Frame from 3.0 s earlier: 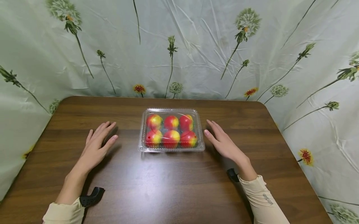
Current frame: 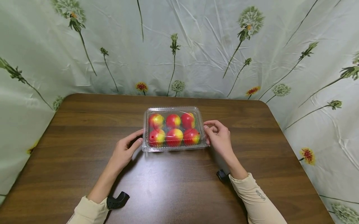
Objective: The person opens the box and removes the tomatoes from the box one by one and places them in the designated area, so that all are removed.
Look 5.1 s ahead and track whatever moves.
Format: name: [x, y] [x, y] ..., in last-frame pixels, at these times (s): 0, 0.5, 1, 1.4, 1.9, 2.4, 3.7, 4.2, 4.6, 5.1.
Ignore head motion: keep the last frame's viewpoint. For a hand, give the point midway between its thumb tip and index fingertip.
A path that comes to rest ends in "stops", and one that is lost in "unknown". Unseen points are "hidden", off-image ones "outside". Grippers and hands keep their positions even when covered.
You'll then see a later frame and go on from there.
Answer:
left hand: [141, 136] [141, 139] [141, 146] [140, 147] [140, 148] [141, 149] [143, 148] [144, 149] stops
right hand: [203, 126] [202, 126] [202, 126] [203, 126] [195, 128] [179, 143] [178, 146] stops

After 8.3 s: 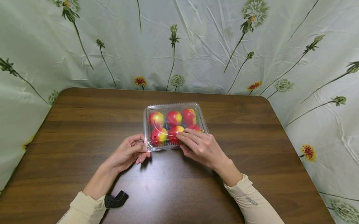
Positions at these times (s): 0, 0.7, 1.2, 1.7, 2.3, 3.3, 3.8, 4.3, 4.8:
right hand: [177, 142] [178, 141] [177, 141] [178, 138] [185, 127] [194, 98] [201, 89] [207, 84] [210, 89]

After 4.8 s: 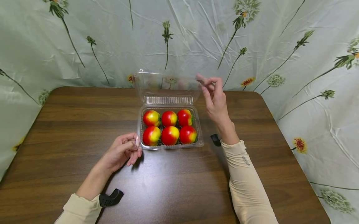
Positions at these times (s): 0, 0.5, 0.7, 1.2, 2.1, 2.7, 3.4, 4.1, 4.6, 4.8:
right hand: [203, 85] [200, 89] [199, 89] [198, 92] [194, 95] [193, 96] [191, 100] stops

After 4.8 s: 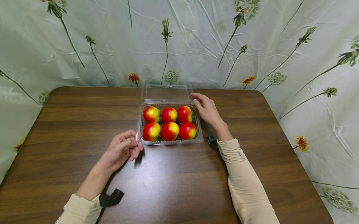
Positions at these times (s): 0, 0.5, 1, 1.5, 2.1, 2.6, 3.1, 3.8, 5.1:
left hand: [134, 143] [135, 141] [134, 138] [134, 133] [133, 122] [133, 119] [135, 120] stops
right hand: [191, 98] [191, 97] [190, 97] [193, 102] [193, 112] [193, 116] [191, 117] [194, 114] [183, 131]

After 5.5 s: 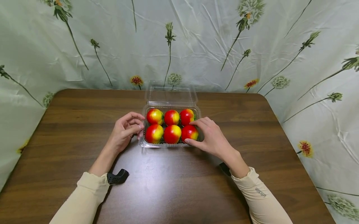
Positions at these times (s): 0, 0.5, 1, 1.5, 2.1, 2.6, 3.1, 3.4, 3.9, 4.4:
red and yellow tomato: [190, 134] [190, 132] [191, 132] [192, 130] [196, 126] [199, 124] [200, 123] [200, 122] [204, 122] [204, 120]
right hand: [186, 134] [188, 132] [188, 132] [189, 130] [192, 125] [194, 123] [196, 122] [196, 121] [195, 122] [198, 119]

